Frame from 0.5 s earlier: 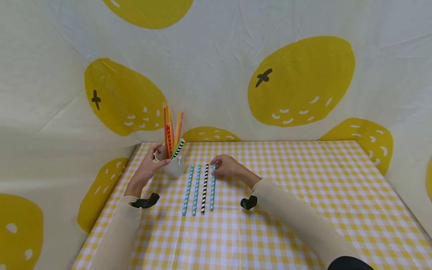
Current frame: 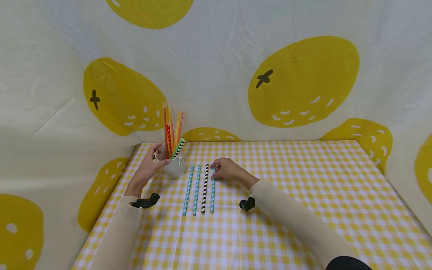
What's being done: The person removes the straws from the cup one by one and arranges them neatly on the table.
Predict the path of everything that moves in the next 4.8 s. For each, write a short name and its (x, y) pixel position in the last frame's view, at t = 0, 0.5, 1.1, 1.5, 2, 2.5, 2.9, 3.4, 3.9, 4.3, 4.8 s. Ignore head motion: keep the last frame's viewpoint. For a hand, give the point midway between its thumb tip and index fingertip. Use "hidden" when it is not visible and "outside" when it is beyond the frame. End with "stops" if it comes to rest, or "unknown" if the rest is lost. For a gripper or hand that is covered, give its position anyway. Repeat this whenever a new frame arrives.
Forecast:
green patterned straw: (177, 149) (177, 149) (177, 149) (177, 149) (177, 149) (177, 149) (177, 149) (176, 148) (177, 143) (181, 137) (199, 137)
right hand: (215, 174) (215, 173) (215, 172) (213, 165) (200, 156) (190, 154) (185, 152) (183, 147) (186, 137) (192, 126) (203, 122)

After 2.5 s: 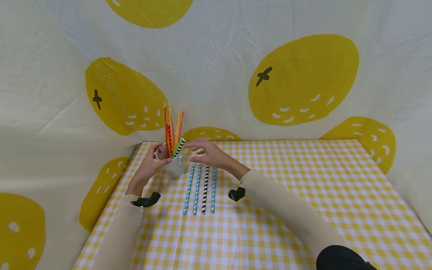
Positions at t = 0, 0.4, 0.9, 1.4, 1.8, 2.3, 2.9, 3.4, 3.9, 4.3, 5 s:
green patterned straw: (178, 149) (177, 148) (176, 147) (178, 142) (181, 136) (199, 137) (220, 143) (220, 152) (222, 160) (223, 170) (222, 180)
right hand: (190, 153) (185, 152) (183, 147) (186, 136) (192, 126) (203, 121) (217, 124) (221, 133) (224, 143) (224, 152) (223, 162)

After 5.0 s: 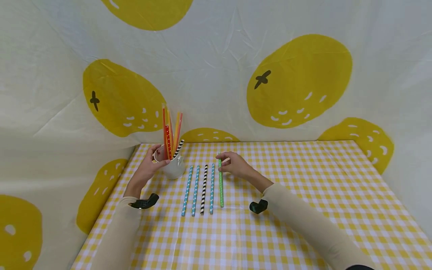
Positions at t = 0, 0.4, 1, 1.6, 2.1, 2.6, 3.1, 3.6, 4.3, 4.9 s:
right hand: (221, 164) (221, 170) (221, 174) (221, 172) (222, 171) (217, 164) (205, 156) (194, 154) (186, 155) (185, 153)

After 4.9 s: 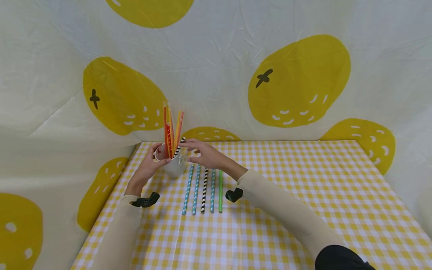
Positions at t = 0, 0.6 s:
right hand: (186, 152) (193, 142)

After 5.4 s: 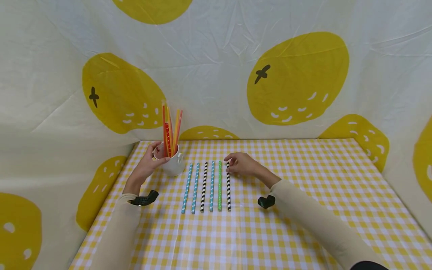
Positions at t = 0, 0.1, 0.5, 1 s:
right hand: (229, 166) (229, 165) (220, 159) (205, 151)

